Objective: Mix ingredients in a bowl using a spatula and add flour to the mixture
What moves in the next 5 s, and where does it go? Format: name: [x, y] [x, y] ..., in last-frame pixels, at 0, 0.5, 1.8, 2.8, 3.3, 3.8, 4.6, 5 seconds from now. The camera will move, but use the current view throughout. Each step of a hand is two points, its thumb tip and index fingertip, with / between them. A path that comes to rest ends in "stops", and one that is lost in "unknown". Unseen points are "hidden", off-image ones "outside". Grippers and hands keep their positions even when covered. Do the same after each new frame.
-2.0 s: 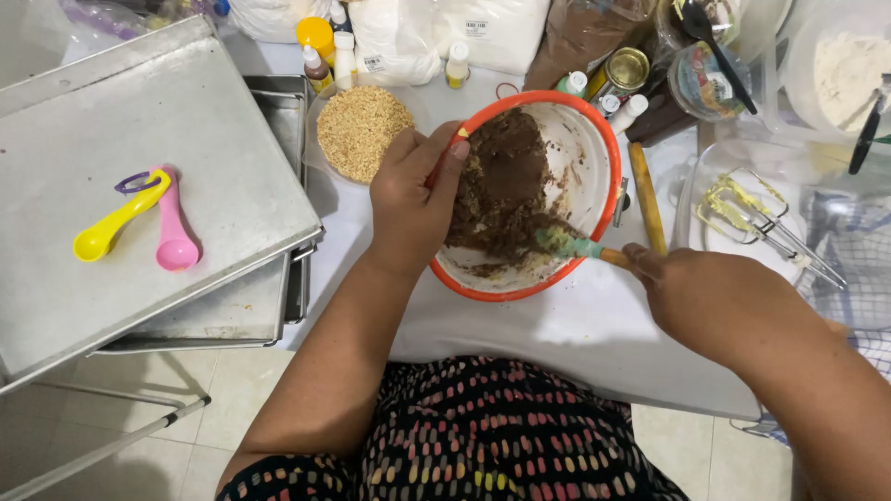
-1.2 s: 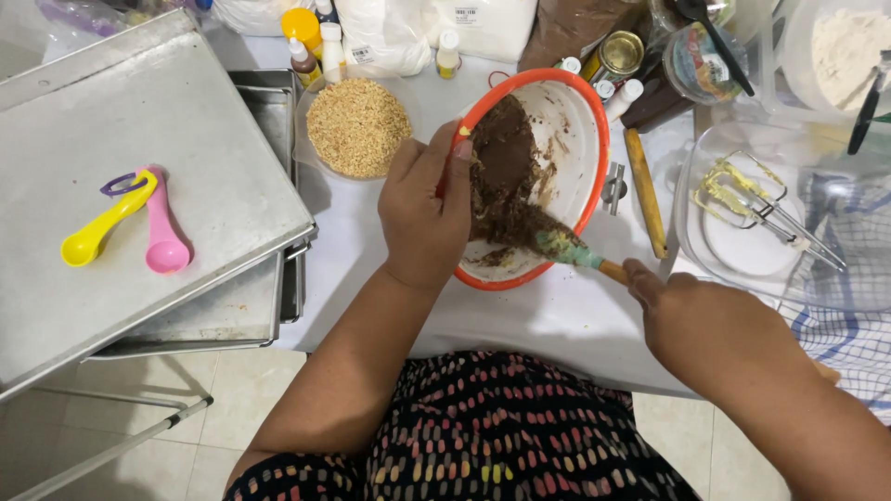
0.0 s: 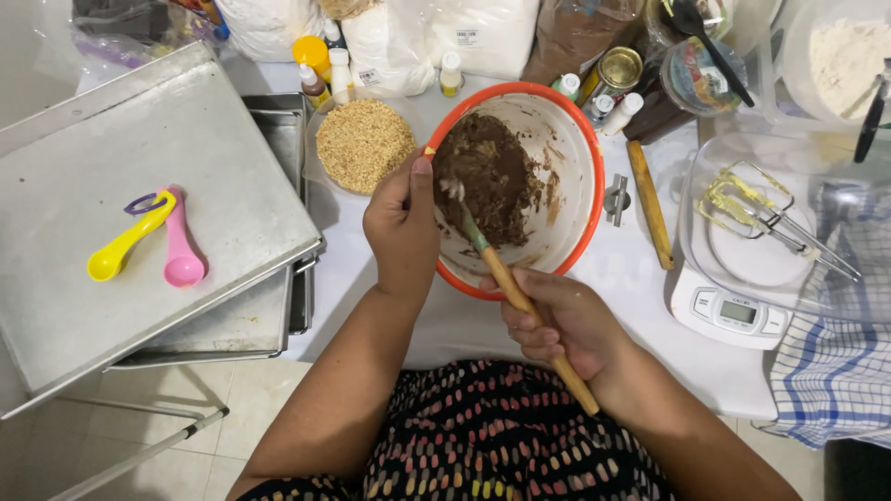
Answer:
white mixing bowl with orange rim: [512, 191] [510, 205] [531, 221] [535, 223] [544, 223] [534, 212] [530, 210] [507, 211]
green spatula with wooden handle: [512, 292] [553, 262] [568, 250] [595, 248] [661, 268] [668, 256] [633, 233] [562, 267]
left hand: [420, 160]/[433, 150] [409, 173]/[420, 169] [436, 180]/[456, 183] [446, 180]/[455, 175] [451, 183]/[456, 177] [447, 174]/[453, 171] [471, 263]/[456, 282] [416, 208]/[413, 231]
right hand: [515, 271]/[498, 285] [567, 261]/[539, 271] [587, 270]/[558, 227] [616, 266]/[575, 226] [684, 284]/[637, 252] [688, 265]/[656, 225] [641, 247]/[621, 205] [584, 294]/[559, 254]

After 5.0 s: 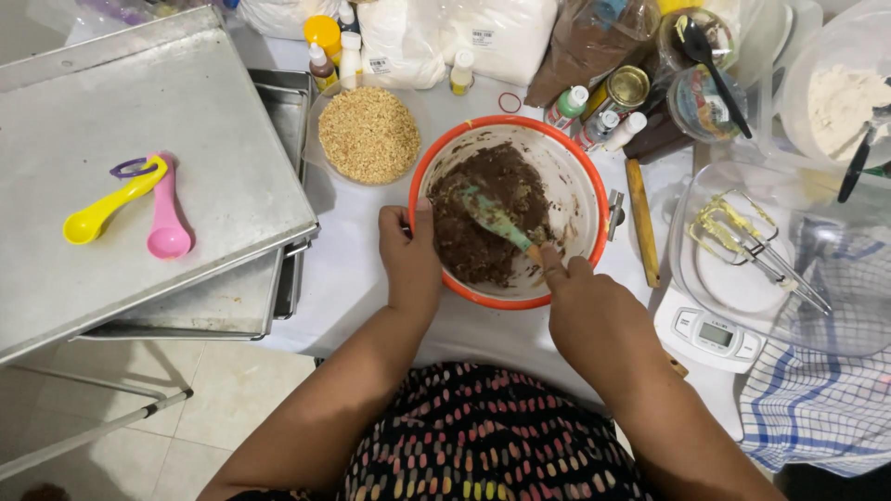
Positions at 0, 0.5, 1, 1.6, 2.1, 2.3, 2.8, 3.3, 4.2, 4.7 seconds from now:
white mixing bowl with orange rim: [508, 213] [504, 215] [504, 216] [501, 205] [508, 205] [513, 209] [510, 213] [514, 209] [514, 209] [495, 190]
green spatula with wooden handle: [557, 273] [607, 285] [564, 279] [666, 220] [650, 179] [660, 203] [615, 276] [669, 271] [587, 258] [661, 256]
left hand: [418, 200]/[412, 223] [417, 183]/[404, 209] [418, 183]/[404, 209] [442, 137]/[423, 149] [453, 135]/[437, 147] [455, 143]/[440, 156] [447, 152]/[436, 167] [447, 155]/[436, 165] [447, 153]/[441, 139] [422, 144]/[417, 126]
right hand: [577, 302]/[555, 260] [617, 299]/[591, 272] [585, 298]/[551, 261] [681, 229]/[628, 193] [667, 197]/[610, 149] [681, 233]/[622, 175] [631, 296]/[580, 255] [687, 303]/[632, 244] [591, 274]/[559, 245] [659, 275]/[646, 251]

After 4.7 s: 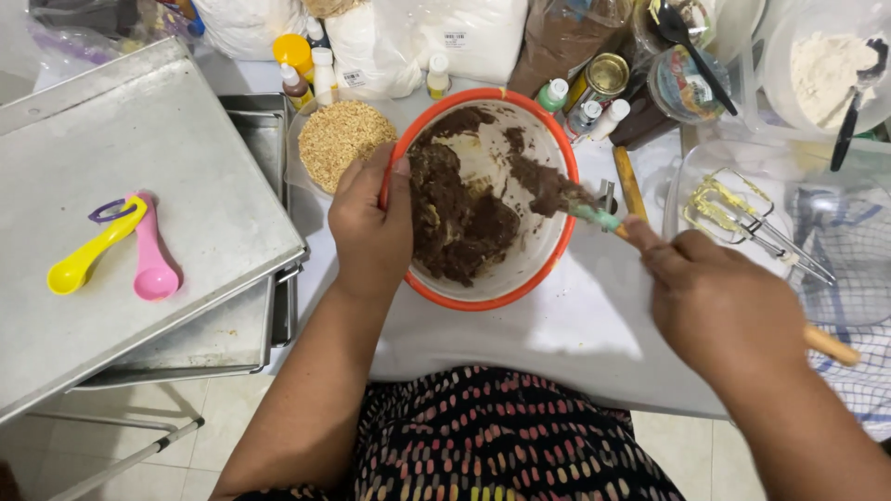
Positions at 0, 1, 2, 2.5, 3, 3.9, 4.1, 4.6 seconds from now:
white mixing bowl with orange rim: [482, 199] [498, 190] [501, 192] [503, 190] [499, 188] [478, 188] stops
green spatula with wooden handle: [657, 249] [588, 240] [642, 220] [613, 266] [558, 291] [514, 258] [533, 259] [576, 249]
left hand: [402, 161]/[396, 142] [417, 161]/[412, 138] [420, 172]/[416, 143] [422, 166]/[423, 139] [411, 163]/[415, 137] [382, 174]/[382, 150] stops
right hand: [657, 269]/[642, 245] [602, 247]/[561, 227] [656, 243]/[611, 199] [609, 278]/[596, 268] [555, 301]/[542, 277] [529, 257]/[504, 255] [546, 264]/[521, 261] [587, 250]/[556, 245]

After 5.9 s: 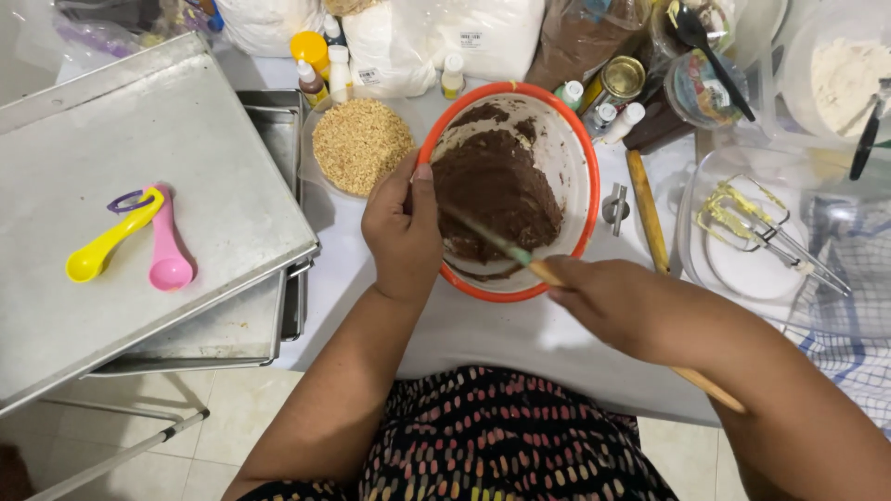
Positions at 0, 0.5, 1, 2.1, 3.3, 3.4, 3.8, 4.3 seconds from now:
green spatula with wooden handle: [564, 285] [548, 243] [591, 297] [590, 279] [643, 286] [641, 294] [547, 301] [592, 307]
left hand: [422, 167]/[418, 144] [444, 172]/[431, 146] [421, 173]/[415, 150] [427, 172]/[418, 145] [421, 174]/[423, 152] [423, 175]/[427, 152] [429, 171]/[422, 146] [429, 171]/[420, 149]
right hand: [556, 290]/[545, 275] [534, 248]/[533, 228] [582, 301]/[564, 281] [588, 282]/[562, 274] [630, 288]/[609, 292] [629, 298]/[607, 285] [532, 300]/[527, 282] [593, 306]/[567, 300]

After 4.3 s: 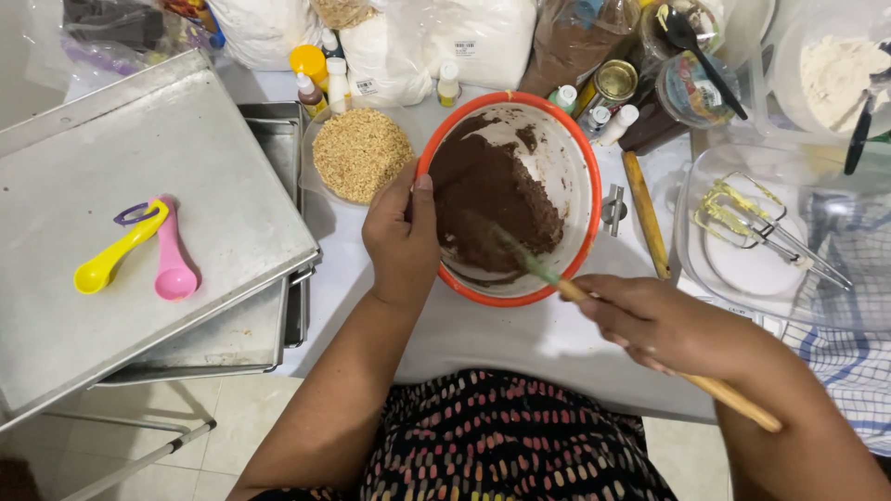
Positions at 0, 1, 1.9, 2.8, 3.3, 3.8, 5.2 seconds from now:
green spatula with wooden handle: [592, 306] [575, 298] [529, 278] [579, 265] [557, 303] [614, 284] [650, 138]
left hand: [426, 177]/[417, 156] [422, 171]/[416, 151] [430, 171]/[422, 149] [436, 166]/[439, 149] [437, 169]/[434, 150] [432, 148]/[446, 144] [456, 124]/[463, 121]
right hand: [592, 305]/[567, 300] [569, 292]/[549, 298] [517, 281]/[513, 268] [572, 273]/[563, 251] [543, 303]/[538, 282] [613, 303]/[594, 276] [648, 155]/[590, 122]

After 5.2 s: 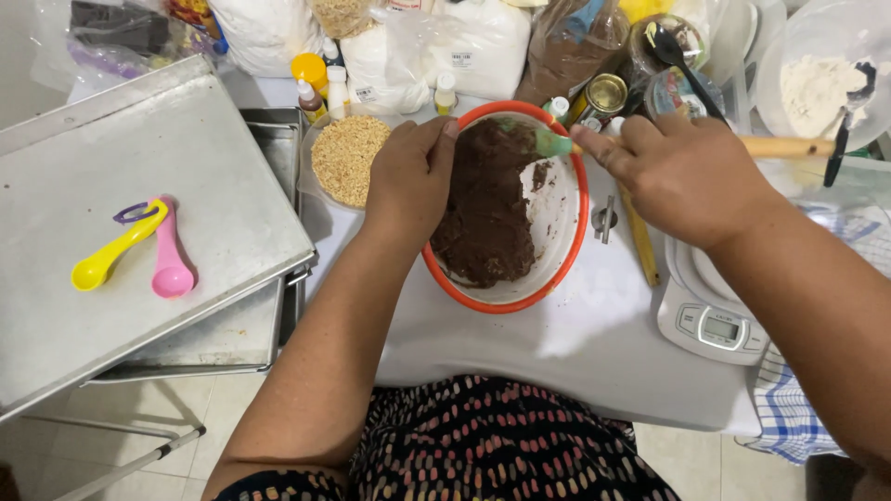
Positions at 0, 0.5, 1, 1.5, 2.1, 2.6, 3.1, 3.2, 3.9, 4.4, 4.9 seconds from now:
white mixing bowl with orange rim: [501, 206] [506, 207] [508, 209] [513, 214] [514, 214] [509, 215] [507, 213] [509, 219] [505, 219] [507, 216] [516, 222]
green spatula with wooden handle: [638, 146] [658, 207] [658, 188] [638, 283] [565, 305] [537, 318] [553, 286] [559, 287] [573, 252] [571, 231] [598, 214]
left hand: [450, 128]/[458, 126] [459, 134]/[465, 128] [465, 145]/[458, 136] [462, 161]/[467, 151] [454, 157]/[455, 142] [447, 161]/[449, 144] [426, 165]/[432, 165] [422, 170]/[430, 176] [410, 179]/[421, 202] [409, 188]/[415, 180] [421, 210]/[427, 201]
right hand: [636, 162]/[580, 130] [682, 248]/[610, 179] [682, 213]/[630, 154] [627, 286]/[619, 273] [567, 310]/[553, 299] [533, 296]/[502, 302] [561, 274]/[528, 283] [567, 287]/[536, 288] [602, 281]/[576, 233] [595, 253]/[570, 223] [606, 196]/[597, 178]

